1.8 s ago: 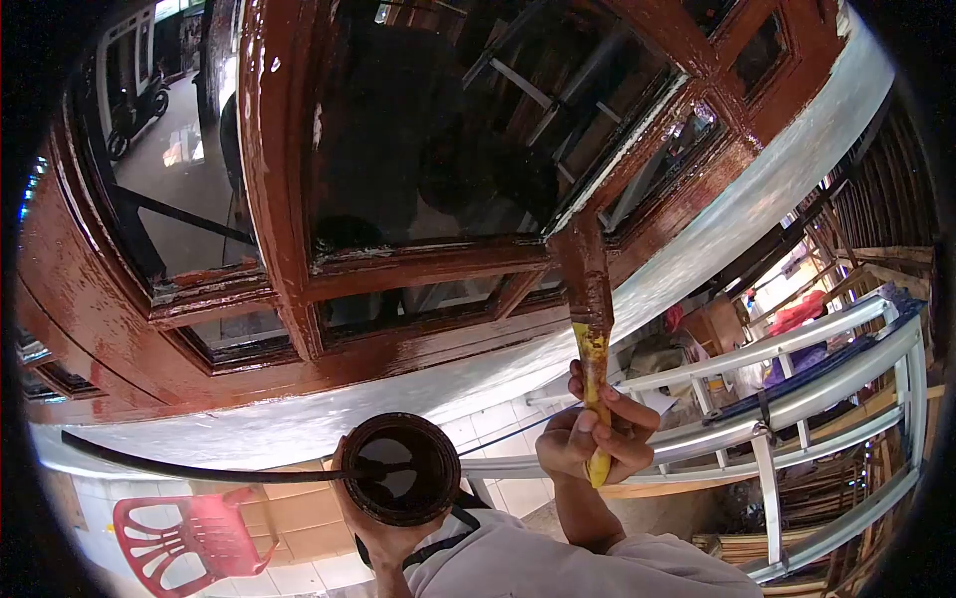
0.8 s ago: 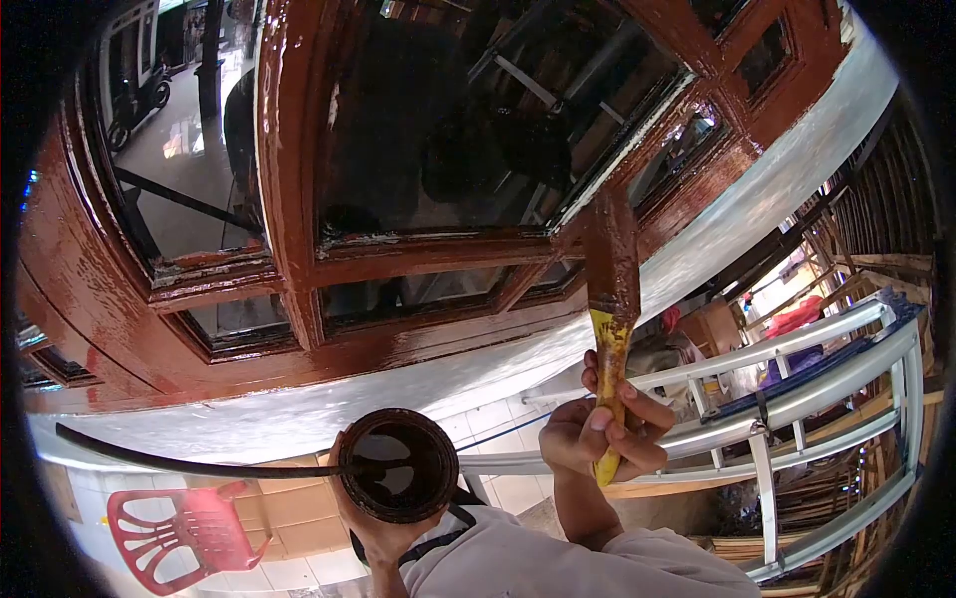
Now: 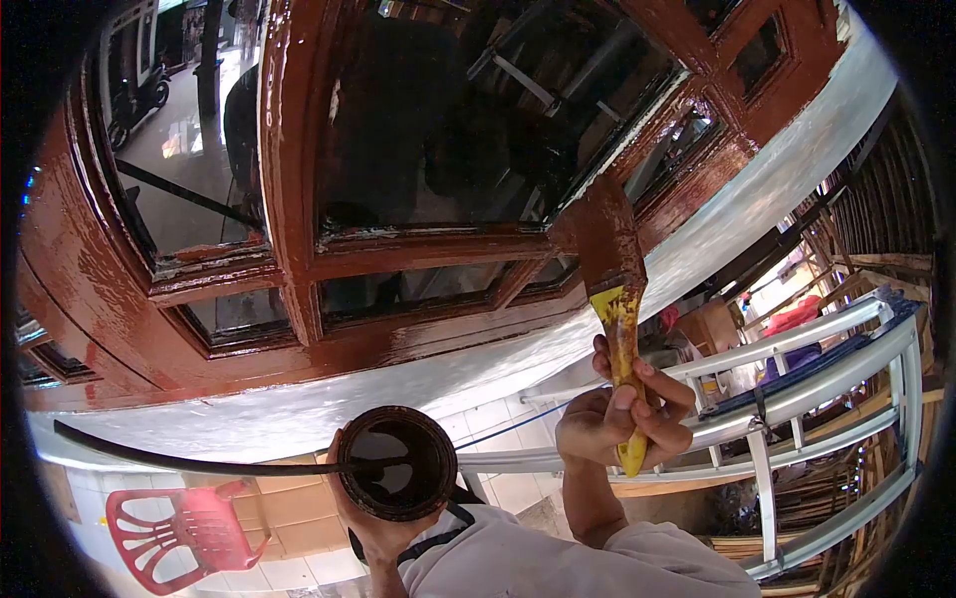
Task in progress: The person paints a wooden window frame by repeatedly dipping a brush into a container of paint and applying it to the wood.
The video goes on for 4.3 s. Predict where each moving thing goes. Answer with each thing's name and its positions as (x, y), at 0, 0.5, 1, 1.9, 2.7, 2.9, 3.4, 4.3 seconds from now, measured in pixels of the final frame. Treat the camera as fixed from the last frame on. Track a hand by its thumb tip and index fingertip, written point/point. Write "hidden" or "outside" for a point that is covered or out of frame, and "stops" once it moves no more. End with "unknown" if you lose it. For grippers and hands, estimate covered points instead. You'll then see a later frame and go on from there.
yellow-handled paintbrush: (618, 317) (592, 337) (577, 338) (594, 314) (606, 325) (611, 312) (623, 316) (605, 325)
right hand: (623, 391)/(647, 400) (586, 415)/(615, 421) (570, 410)/(597, 417) (558, 390)/(594, 404) (585, 401)/(618, 418) (592, 383)/(627, 400) (606, 393)/(647, 413) (617, 400)/(644, 406)

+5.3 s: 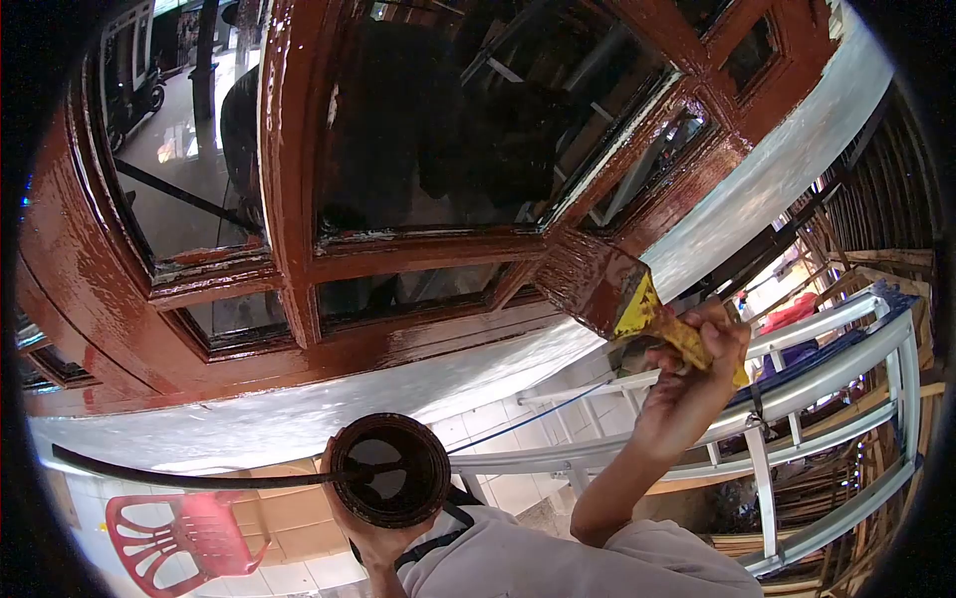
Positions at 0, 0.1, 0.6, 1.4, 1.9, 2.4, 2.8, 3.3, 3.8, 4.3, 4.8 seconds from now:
yellow-handled paintbrush: (639, 308) (640, 306) (644, 283) (640, 287) (621, 309) (634, 299) (658, 275) (631, 303) (669, 263) (651, 284) (648, 290)
right hand: (723, 325)/(722, 328) (721, 315)/(718, 315) (733, 302)/(730, 301) (742, 326)/(735, 308) (650, 369)/(680, 351) (692, 342)/(698, 324) (711, 329)/(719, 311) (685, 339)/(690, 323) (742, 316)/(735, 294) (718, 320)/(710, 306) (718, 321)/(701, 315)

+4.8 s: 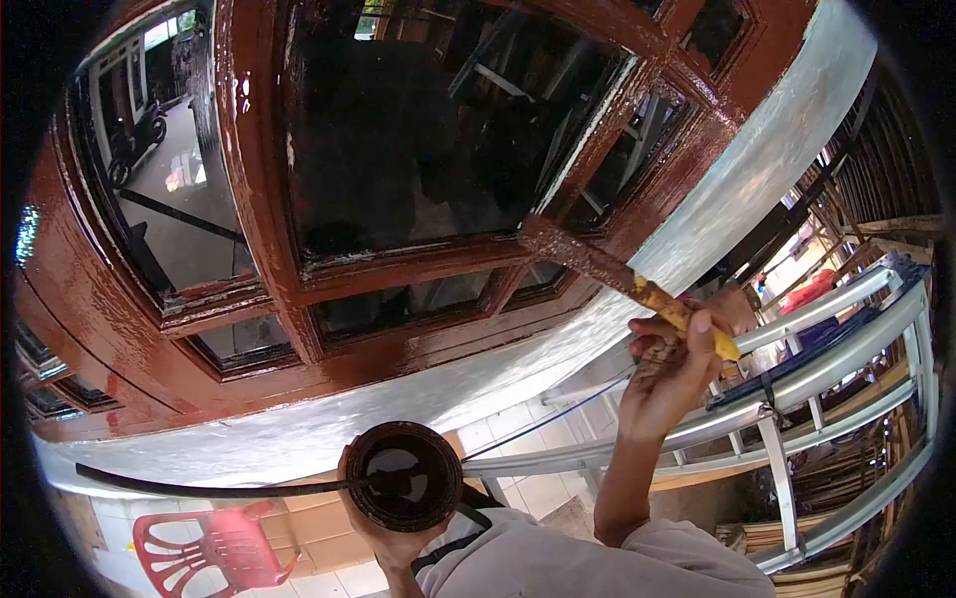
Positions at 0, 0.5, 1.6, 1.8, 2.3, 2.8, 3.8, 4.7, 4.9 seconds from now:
yellow-handled paintbrush: (635, 286) (640, 300) (646, 260) (641, 273) (650, 273) (630, 285) (631, 297) (711, 184) (703, 208)
right hand: (709, 312)/(693, 306) (703, 332)/(690, 321) (724, 312)/(716, 295) (713, 333)/(719, 314) (721, 325)/(726, 306) (689, 316)/(709, 304) (704, 326)/(707, 312) (786, 273)/(758, 254) (773, 294)/(750, 278)

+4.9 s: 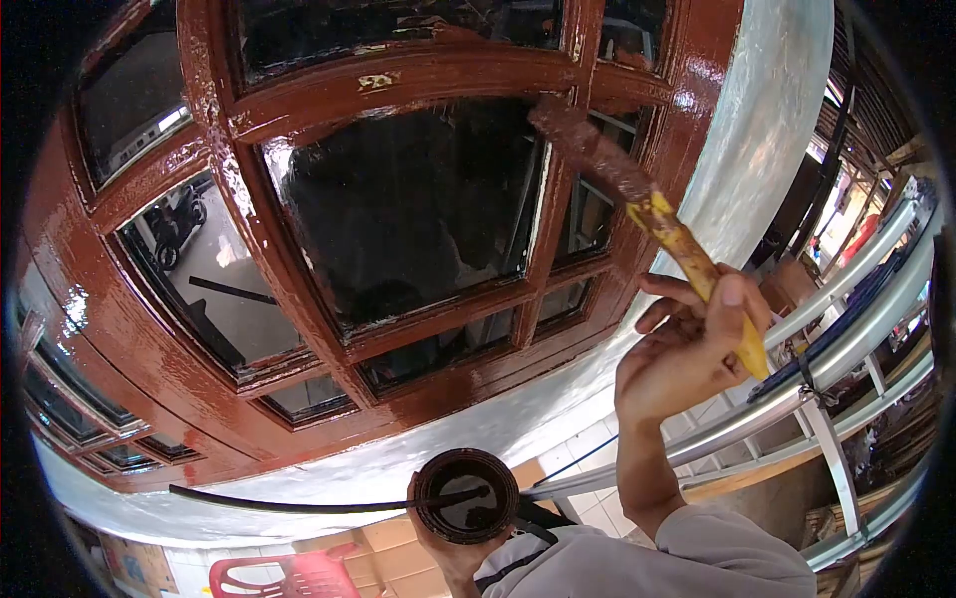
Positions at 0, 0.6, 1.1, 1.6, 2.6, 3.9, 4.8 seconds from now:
yellow-handled paintbrush: (654, 217) (632, 395) (543, 460) (515, 469) (518, 464) (558, 428) (578, 425)
open can of brown paint: (465, 496) (460, 497) (475, 503) (480, 499) (474, 499) hidden (487, 483)
right hand: (741, 284)/(725, 270) (710, 342)/(691, 337) (540, 445)/(550, 439) (502, 472)/(514, 469) (506, 466)/(515, 465) (592, 374)/(579, 383) (602, 377)/(605, 384)

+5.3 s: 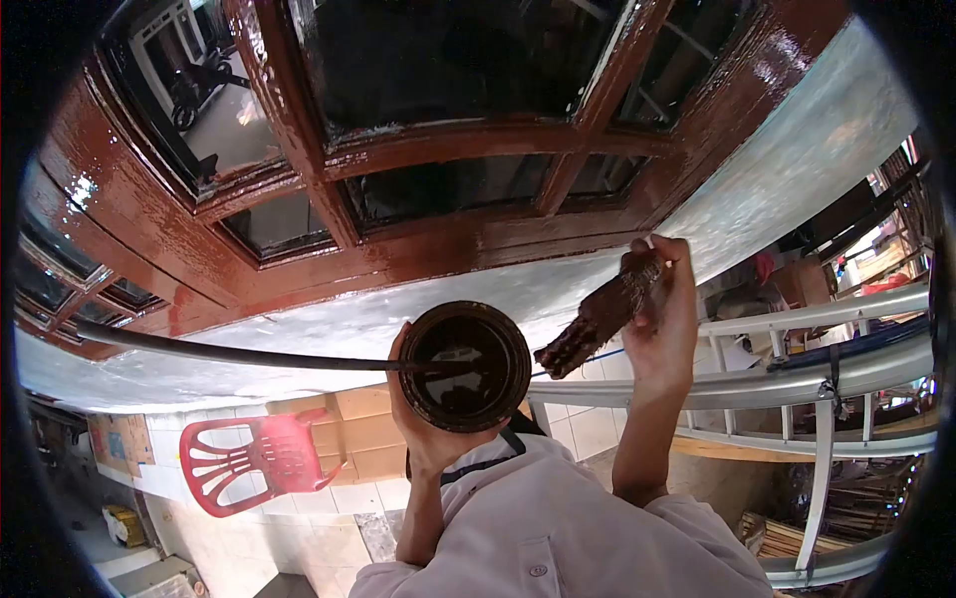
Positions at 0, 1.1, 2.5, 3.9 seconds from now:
yellow-handled paintbrush: (612, 303) (785, 101) (707, 141) (684, 160)
right hand: (663, 236)/(654, 244) (877, 197)/(850, 156) (801, 209)/(792, 206) (700, 177)/(741, 154)

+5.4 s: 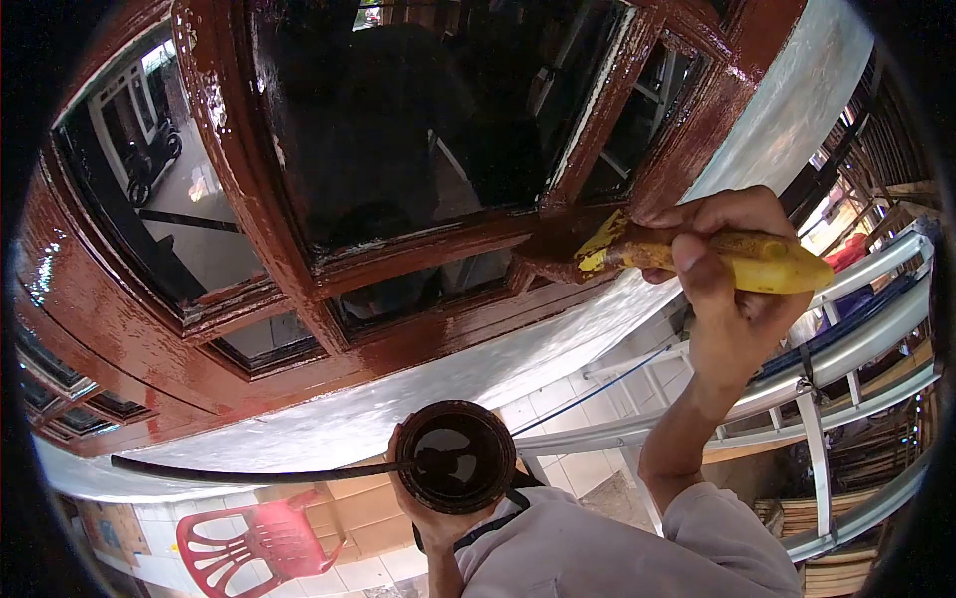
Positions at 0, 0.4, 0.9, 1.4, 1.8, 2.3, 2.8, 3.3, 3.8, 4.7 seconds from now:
yellow-handled paintbrush: (650, 251) (658, 233) (645, 253) (692, 246) (675, 242) (673, 267) (669, 282) (507, 298) (450, 278) (459, 247)
open can of brown paint: hidden (456, 456) (452, 457) (448, 459) (441, 456) (442, 458) (441, 469) (438, 478) (432, 474) (426, 472)
right hand: (675, 239)/(696, 220) (692, 244)/(722, 220) (665, 257)/(684, 229) (800, 235)/(778, 219) (749, 247)/(732, 244) (748, 296)/(730, 285) (745, 309)/(731, 302) (589, 285)/(588, 261) (526, 248)/(525, 221) (526, 196)/(522, 178)

